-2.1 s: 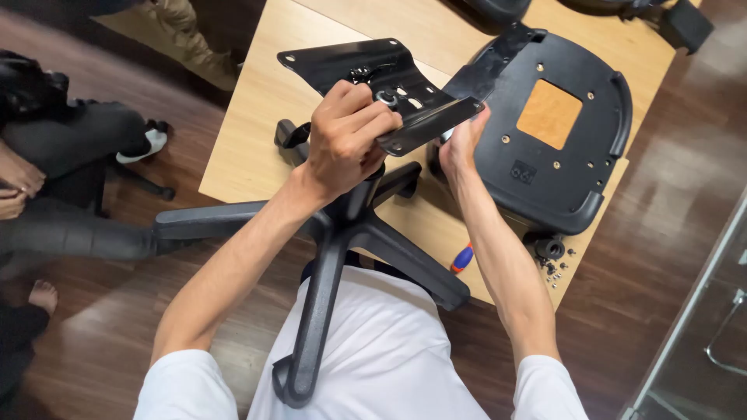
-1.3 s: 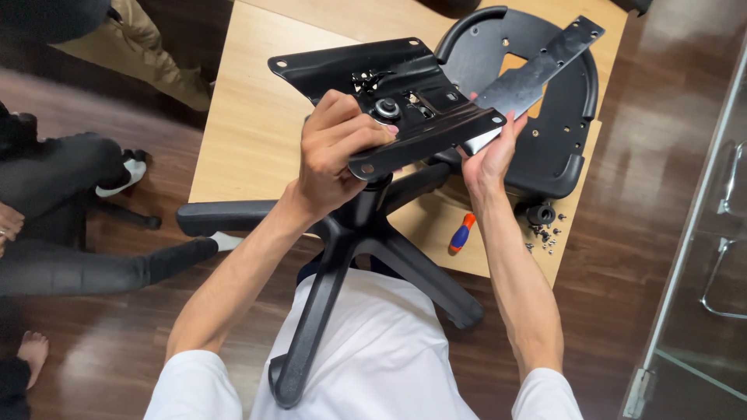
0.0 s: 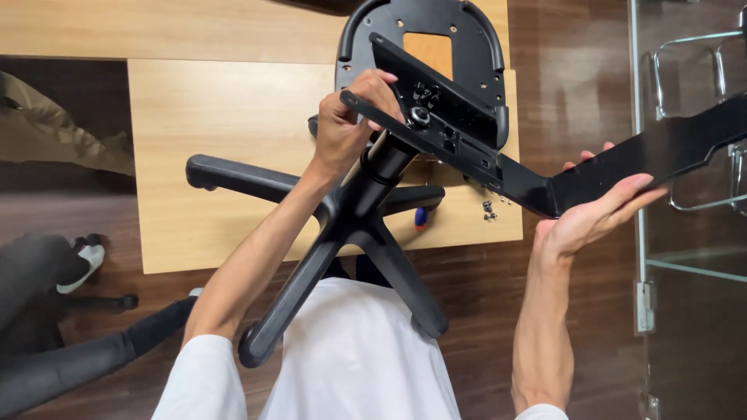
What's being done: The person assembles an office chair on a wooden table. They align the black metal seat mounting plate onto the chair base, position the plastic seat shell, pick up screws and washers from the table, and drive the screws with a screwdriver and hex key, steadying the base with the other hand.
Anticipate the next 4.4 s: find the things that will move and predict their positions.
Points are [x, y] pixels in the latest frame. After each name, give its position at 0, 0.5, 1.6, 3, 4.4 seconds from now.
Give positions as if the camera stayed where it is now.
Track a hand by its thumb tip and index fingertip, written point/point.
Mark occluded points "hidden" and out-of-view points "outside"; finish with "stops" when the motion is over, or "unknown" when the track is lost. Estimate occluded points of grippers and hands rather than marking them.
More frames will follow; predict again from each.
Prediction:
black five-leg chair base with mounting plate: [364, 196] [346, 170] [301, 146] [400, 224] [459, 150]
left hand: [391, 124]/[388, 128] [332, 106]/[351, 81] [303, 163]/[304, 156] [394, 116]/[371, 115] [422, 45]/[421, 55]
right hand: [646, 182]/[669, 176] [610, 157]/[637, 144] [496, 131]/[508, 90] [651, 4]/outside outside

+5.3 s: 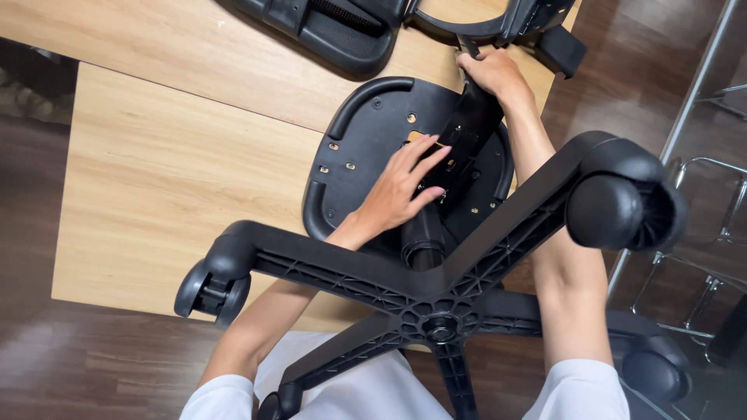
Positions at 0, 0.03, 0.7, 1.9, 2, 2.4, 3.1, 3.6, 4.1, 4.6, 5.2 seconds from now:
black five-leg chair base with mounting plate: [434, 292] [435, 292] [470, 237] [457, 202] [453, 187] [451, 132] stops
left hand: [442, 192]/[444, 147] [447, 193]/[447, 144] [453, 156]/[442, 100] [435, 152]/[431, 108] [392, 154]/[400, 137] [344, 178]/[345, 148] [391, 325]/[400, 285] [394, 308]/[417, 305] [355, 338]/[370, 347] [344, 322]/[348, 327] [358, 308]/[346, 304]
right hand: [461, 60]/[470, 71] [461, 59]/[470, 70] [483, 41]/[503, 43] [569, 85]/[569, 82] [583, 96]/[582, 100] [513, 197]/[522, 171] [549, 270]/[538, 265] [442, 272]/[456, 254] [450, 350]/[472, 323] [408, 333]/[449, 347] [431, 326]/[465, 330]

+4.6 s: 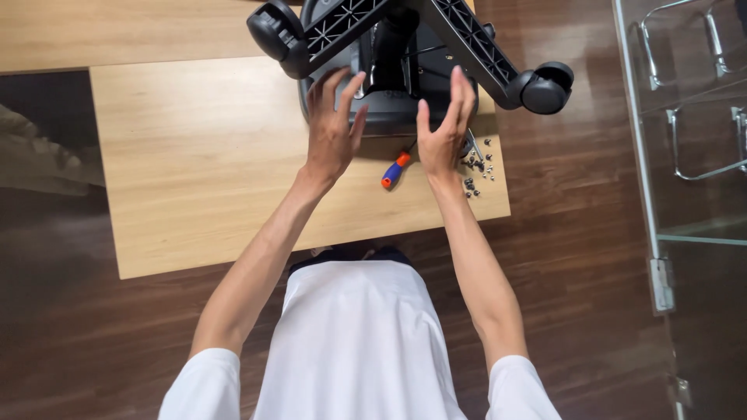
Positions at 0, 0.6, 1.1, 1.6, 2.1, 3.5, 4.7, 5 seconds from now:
black five-leg chair base with mounting plate: [399, 18] [399, 18] [390, 34] [390, 32] [407, 16] [413, 39] [403, 33] [402, 36]
black plastic seat shell: [390, 52] [390, 52] [390, 52] [390, 52] [385, 65] [382, 68] [388, 71] [388, 74]
left hand: [363, 108]/[361, 75] [369, 90]/[350, 54] [376, 100]/[359, 59] [374, 88]/[360, 58] [370, 87]/[358, 58] [373, 71]/[362, 45] [359, 75]/[363, 54] [362, 75]/[363, 54]
right hand: [423, 102]/[457, 69] [442, 94]/[468, 68] [408, 96]/[422, 70] [383, 49]/[415, 15] [397, 9]/[405, 11] [422, 8]/[427, 18] [421, 84]/[424, 69] [422, 85]/[425, 69]

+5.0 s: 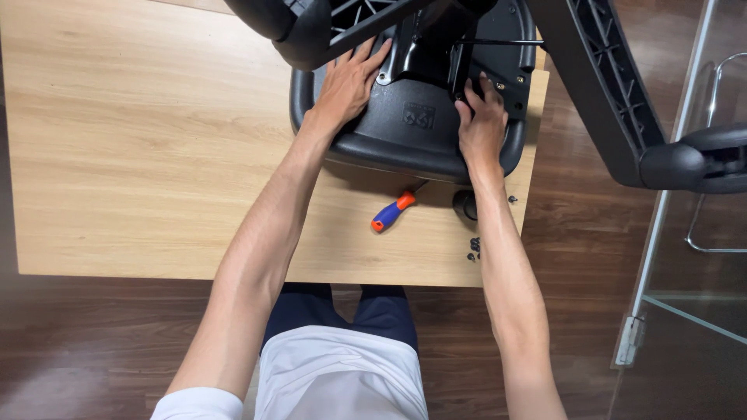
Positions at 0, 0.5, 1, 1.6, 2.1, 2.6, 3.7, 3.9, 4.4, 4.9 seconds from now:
black five-leg chair base with mounting plate: [449, 18] [449, 23] [450, 27] [461, 19] [437, 20] [435, 8] [423, 3] [412, 3] [414, 16] [446, 15]
black plastic seat shell: [416, 76] [416, 74] [422, 72] [422, 73] [401, 77] [395, 75] [383, 75] stops
left hand: [379, 70]/[388, 40] [378, 72]/[391, 42] [376, 79]/[391, 44] [377, 78]/[394, 40] [351, 90]/[365, 53] [343, 90]/[357, 52] [339, 86]/[348, 55] [335, 87]/[344, 51] [343, 88]/[350, 58] [357, 106]/[355, 56]
right hand: [457, 103]/[466, 82] [459, 109]/[469, 82] [518, 153]/[541, 139] [504, 147]/[530, 125] [481, 150]/[509, 127] [477, 148]/[502, 131] [385, 18]/[406, 1] [376, 24]/[386, 14] [430, 2]/[430, 7] [430, 13]/[432, 21]

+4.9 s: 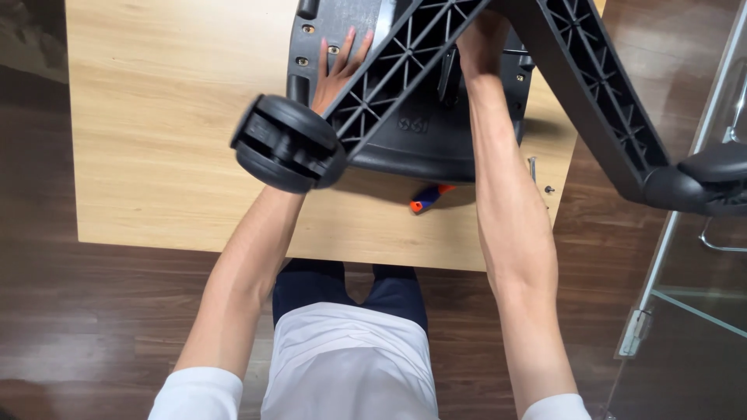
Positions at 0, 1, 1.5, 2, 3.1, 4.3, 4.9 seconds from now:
black five-leg chair base with mounting plate: [479, 9] [470, 33] [469, 24] [468, 17] [479, 50] [447, 51] [450, 56]
black plastic seat shell: [409, 72] [411, 78] [410, 71] [407, 181] [417, 91] stops
left hand: [385, 101]/[386, 50] [373, 87]/[382, 57] [362, 93]/[363, 51] [359, 216]/[359, 95] [413, 121]/[443, 59] [360, 91]/[390, 37] [348, 117]/[401, 35]
right hand: [461, 6]/[463, 15] [582, 133]/[556, 107] unknown

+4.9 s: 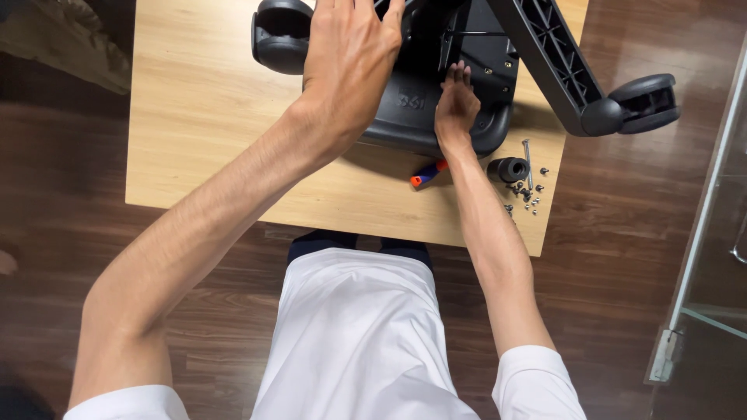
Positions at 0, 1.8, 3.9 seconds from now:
black five-leg chair base with mounting plate: [434, 18] hidden [428, 47]

